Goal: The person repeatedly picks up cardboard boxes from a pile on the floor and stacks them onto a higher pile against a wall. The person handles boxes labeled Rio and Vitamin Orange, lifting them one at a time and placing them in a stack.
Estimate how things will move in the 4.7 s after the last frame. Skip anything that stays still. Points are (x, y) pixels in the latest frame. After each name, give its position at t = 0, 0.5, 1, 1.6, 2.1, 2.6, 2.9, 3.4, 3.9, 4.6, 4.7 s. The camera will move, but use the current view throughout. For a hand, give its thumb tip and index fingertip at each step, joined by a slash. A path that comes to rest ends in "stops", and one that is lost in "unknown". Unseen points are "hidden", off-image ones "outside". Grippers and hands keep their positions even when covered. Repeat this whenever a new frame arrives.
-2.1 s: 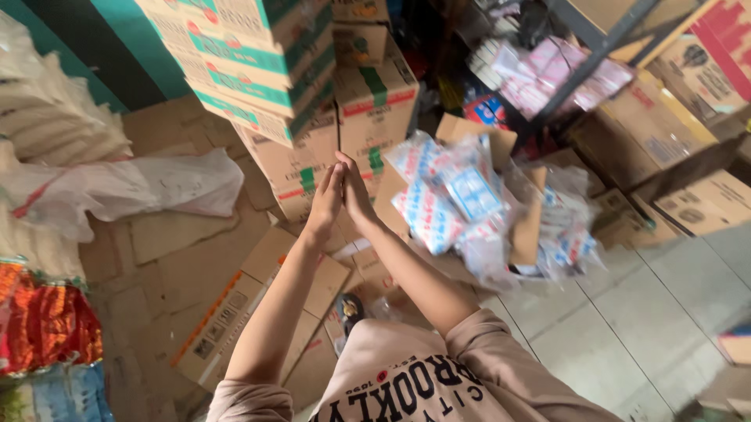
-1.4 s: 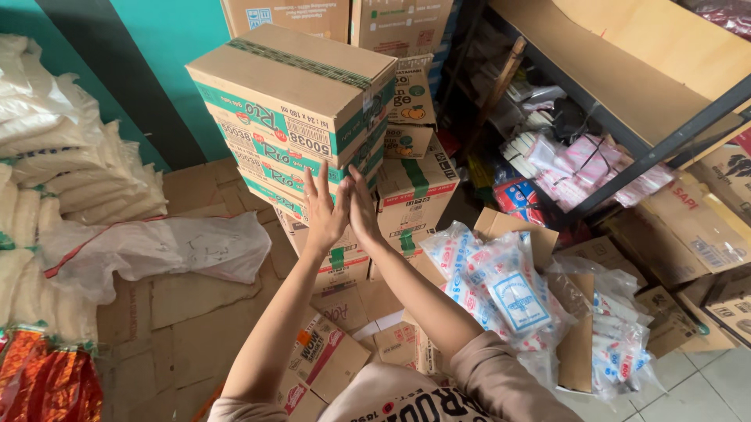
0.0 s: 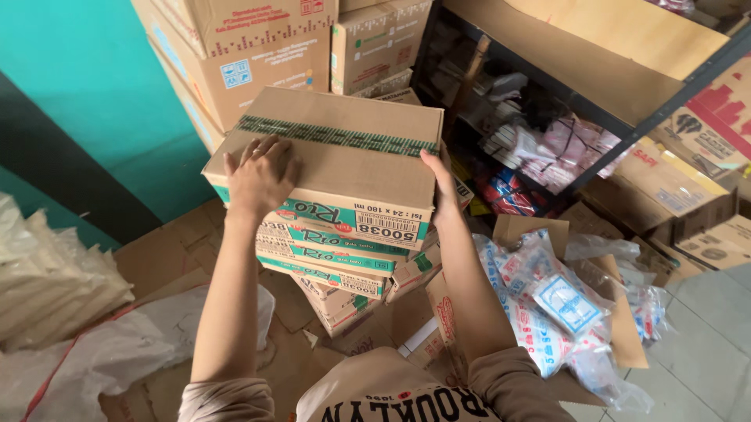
Rio cardboard box with plain top and green tape: (329, 152) (349, 159) (342, 159) (342, 172) (372, 190) (407, 218) (438, 247) (513, 308) (572, 376) outside outside
left hand: (295, 160)/(289, 145) (278, 134)/(256, 106) (260, 120)/(219, 120) (262, 128)/(221, 123) (299, 146)/(263, 139) (344, 185)/(303, 173) (369, 223)/(326, 211) (455, 279)/(417, 259) (534, 327)/(489, 313) (669, 394)/(602, 363) (701, 409)/(630, 376)
right hand: (426, 153)/(418, 146) (442, 147)/(426, 143) (445, 163)/(421, 165) (445, 198)/(424, 200) (489, 249)/(461, 230) (560, 343)/(513, 310) outside/(611, 375) outside outside outside outside

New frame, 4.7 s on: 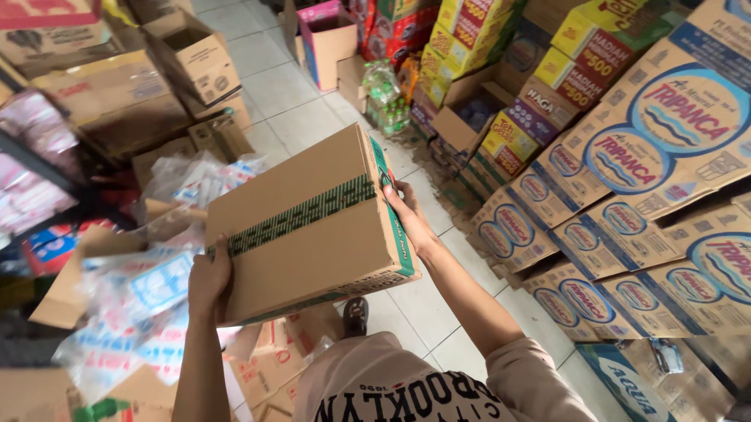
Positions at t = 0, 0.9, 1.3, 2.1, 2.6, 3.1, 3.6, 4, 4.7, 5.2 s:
Rio cardboard box with plain top and green tape: (309, 225) (385, 141) (417, 121) (481, 50) (496, 15) outside outside outside outside outside
left hand: (220, 236)/(207, 264) (313, 145)/(299, 174) (345, 129)/(329, 156) (412, 54)/(397, 87) (434, 11)/(418, 42) outside outside outside outside outside
right hand: (387, 187)/(388, 183) (458, 114)/(459, 120) (488, 85)/(485, 94) (549, 15)/(546, 29) outside outside outside outside outside outside

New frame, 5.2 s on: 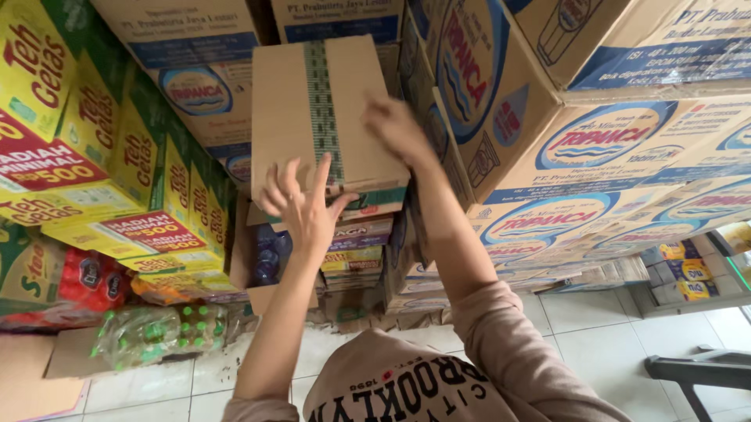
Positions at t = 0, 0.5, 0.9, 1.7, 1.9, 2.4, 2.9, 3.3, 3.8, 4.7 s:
Rio cardboard box with plain top and green tape: (326, 123) (343, 107) (346, 104) (355, 96) (355, 100) (354, 92) (348, 107) (348, 107) (348, 107) hidden
left hand: (358, 194)/(326, 160) (361, 176)/(353, 152) (362, 166)/(362, 144) (371, 156)/(373, 134) (372, 159)/(371, 134) (365, 176)/(366, 150) (352, 239)/(350, 209) (383, 308)/(369, 278) (417, 410)/(405, 394) outside
right hand: (372, 121)/(370, 105) (366, 158)/(368, 139) (368, 155)/(370, 134) (375, 151)/(379, 130) (376, 157)/(381, 129) (377, 176)/(374, 145) (364, 228)/(357, 207) (380, 294)/(371, 282) (410, 394)/(400, 386) outside

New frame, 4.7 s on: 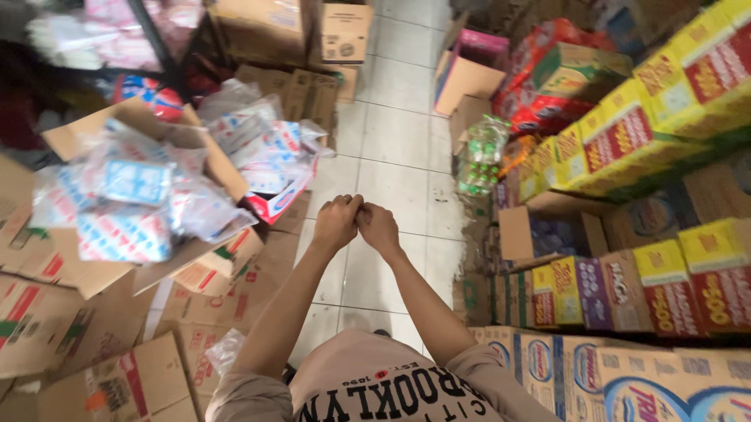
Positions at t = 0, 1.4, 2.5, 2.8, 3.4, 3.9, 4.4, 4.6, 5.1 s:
left hand: (354, 214)/(358, 208) (107, 294)/(99, 288) outside outside outside outside outside outside outside
right hand: (358, 212)/(359, 213) (126, 285)/(133, 282) outside outside outside outside outside outside outside

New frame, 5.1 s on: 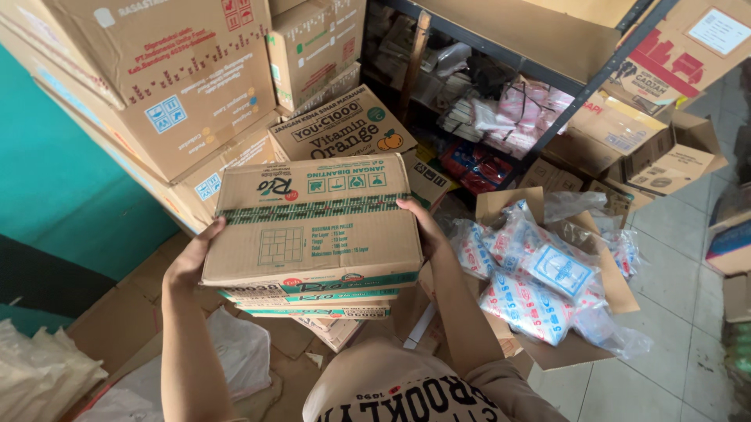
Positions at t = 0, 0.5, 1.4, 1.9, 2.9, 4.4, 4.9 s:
Rio cardboard box with printed top and green tape: (315, 225) (314, 220) (311, 233) (339, 243) (476, 282) (687, 373) (737, 378)
left hand: (221, 220)/(233, 220) (216, 213)/(237, 213) (206, 223)/(234, 218) (245, 220)/(274, 222) (445, 247)/(458, 255) outside outside
right hand: (401, 200)/(390, 202) (402, 194)/(387, 191) (405, 213)/(407, 202) (449, 235)/(449, 216) (690, 364)/(679, 329) outside outside

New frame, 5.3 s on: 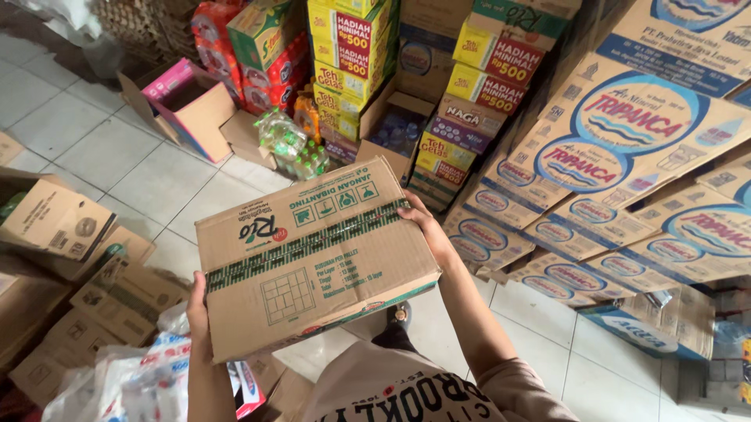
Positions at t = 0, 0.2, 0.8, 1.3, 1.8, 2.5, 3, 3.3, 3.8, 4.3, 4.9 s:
Rio cardboard box with printed top and green tape: (315, 258) (331, 225) (380, 144) (409, 62) (434, 13) outside (445, 6) outside outside outside outside
left hand: (197, 274)/(228, 267) (218, 237)/(248, 231) (278, 147)/(305, 143) (301, 72)/(323, 66) (330, 48)/(352, 39) (365, 27)/(386, 22) (378, 52)/(400, 45) (391, 56)/(417, 59) (425, 2)/(444, 1) outside (490, 35)/outside
right hand: (402, 211)/(396, 191) (417, 180)/(410, 163) (462, 102)/(457, 87) (495, 9)/outside outside outside outside outside (458, 18)/outside (467, 38)/outside outside

